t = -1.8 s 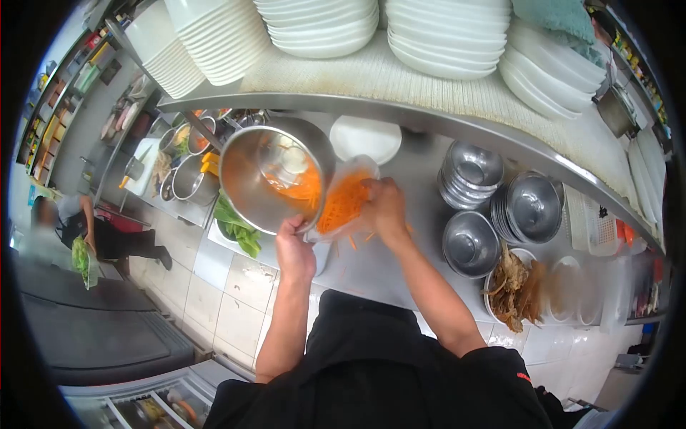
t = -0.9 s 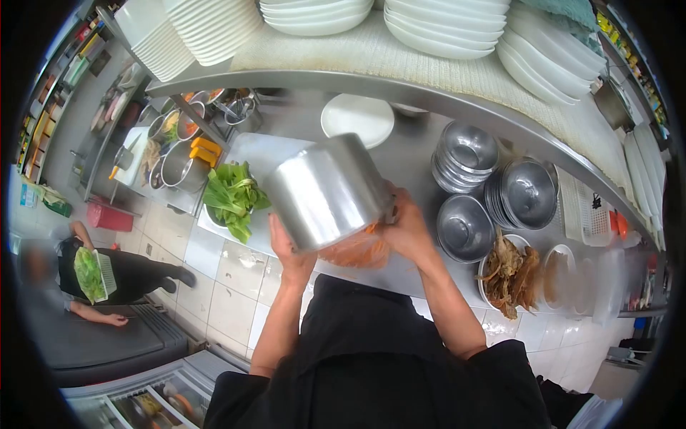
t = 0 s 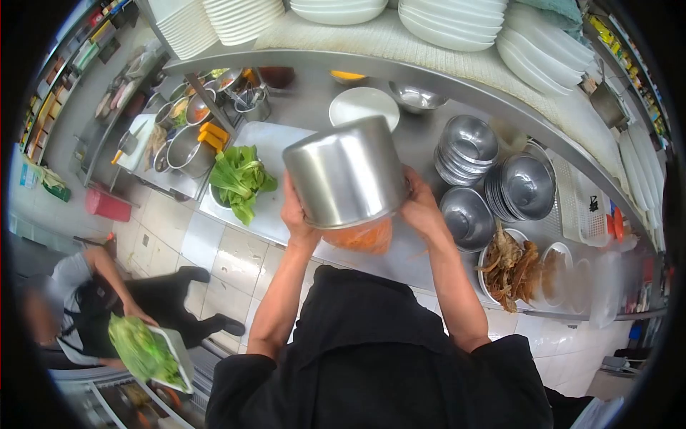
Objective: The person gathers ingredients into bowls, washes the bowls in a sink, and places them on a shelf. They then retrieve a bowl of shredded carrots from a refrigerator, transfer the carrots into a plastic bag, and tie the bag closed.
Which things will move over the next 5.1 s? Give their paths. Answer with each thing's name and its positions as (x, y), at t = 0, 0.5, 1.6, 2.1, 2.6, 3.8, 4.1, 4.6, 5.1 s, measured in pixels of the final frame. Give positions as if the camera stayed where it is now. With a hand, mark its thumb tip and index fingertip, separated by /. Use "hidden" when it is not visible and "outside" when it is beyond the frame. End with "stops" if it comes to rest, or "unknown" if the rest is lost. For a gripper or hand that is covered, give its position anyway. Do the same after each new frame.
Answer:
stainless steel pot: (344, 175) (304, 154) (172, 213) (188, 223) (187, 265) (188, 199) (187, 242) (214, 264) (183, 243)
clear plastic bag of shredded carrots: (360, 235) (360, 235) (366, 208) (359, 209) (391, 168) (401, 167) (401, 170) (379, 176) (444, 179)
left hand: (322, 188)/(300, 165) (301, 185)/(306, 180) (176, 239)/(149, 242) (188, 248)/(163, 247) (194, 285)/(190, 282) (181, 224)/(189, 224) (187, 265)/(195, 264) (217, 278)/(224, 278) (171, 259)/(177, 257)
right hand: (386, 196)/(392, 164) (382, 197)/(400, 162) (402, 189)/(405, 197) (396, 185)/(398, 186) (444, 136)/(440, 134) (436, 148)/(437, 149) (432, 153)/(442, 143) (400, 159)/(414, 148) (463, 171)/(477, 161)

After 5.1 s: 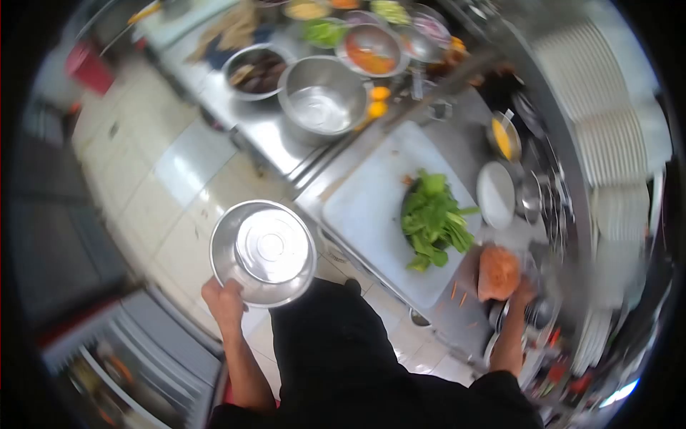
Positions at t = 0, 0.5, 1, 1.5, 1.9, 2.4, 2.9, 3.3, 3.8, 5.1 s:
stainless steel pot: (263, 253) (361, 191) stops
clear plastic bag of shredded carrots: (501, 272) (499, 318) (434, 358) (413, 333) (402, 324) (408, 322) (404, 319) (417, 325) (432, 360) (489, 304)
loose carrot shreds: (458, 294) (458, 294) (458, 294) (458, 294) (451, 280) hidden hidden hidden hidden hidden
left hand: (235, 277)/(242, 272) (350, 224)/(341, 222) (435, 339)/(430, 340) (408, 323)/(404, 333) (396, 302)/(397, 312) (401, 308)/(401, 316) (398, 301)/(398, 308) (405, 310)/(404, 318) (441, 352)/(435, 358) (497, 313)/(509, 280)
right hand: (516, 276)/(526, 275) (525, 324)/(529, 327) (431, 374)/(437, 375) (471, 308)/(489, 307) (460, 277)/(469, 269) (469, 285)/(474, 280) (448, 283)/(458, 269) (428, 337)/(434, 331) (444, 353)/(445, 349) (473, 311)/(495, 291)

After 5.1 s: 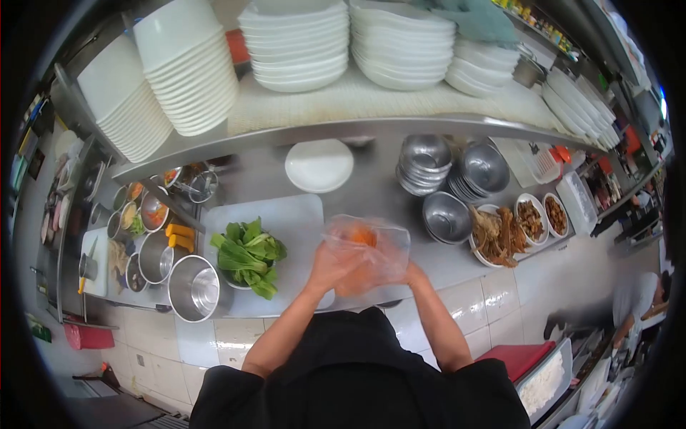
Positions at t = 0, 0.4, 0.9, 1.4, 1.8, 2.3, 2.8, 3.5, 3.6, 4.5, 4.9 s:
clear plastic bag of shredded carrots: (364, 255) (373, 254) (351, 278) (349, 272) (345, 279) (351, 284) (376, 261) (487, 240) (501, 200) (386, 265) (381, 261)
left hand: (366, 259)/(350, 221) (376, 246)/(354, 216) (363, 221)/(358, 221) (337, 193)/(335, 196) (334, 258)/(333, 242) (328, 258)/(330, 259) (359, 245)/(348, 258) (451, 252)/(453, 262) (473, 271)/(462, 288) (387, 244)/(387, 245) (392, 246)/(389, 246)
right hand: (368, 271)/(371, 235) (350, 255)/(355, 236) (340, 245)/(345, 230) (342, 248)/(347, 236) (341, 251)/(340, 243) (348, 267)/(344, 260) (386, 261)/(383, 253) (478, 246)/(468, 237) (503, 249)/(491, 237) (389, 264)/(381, 257) (388, 262)/(383, 254)

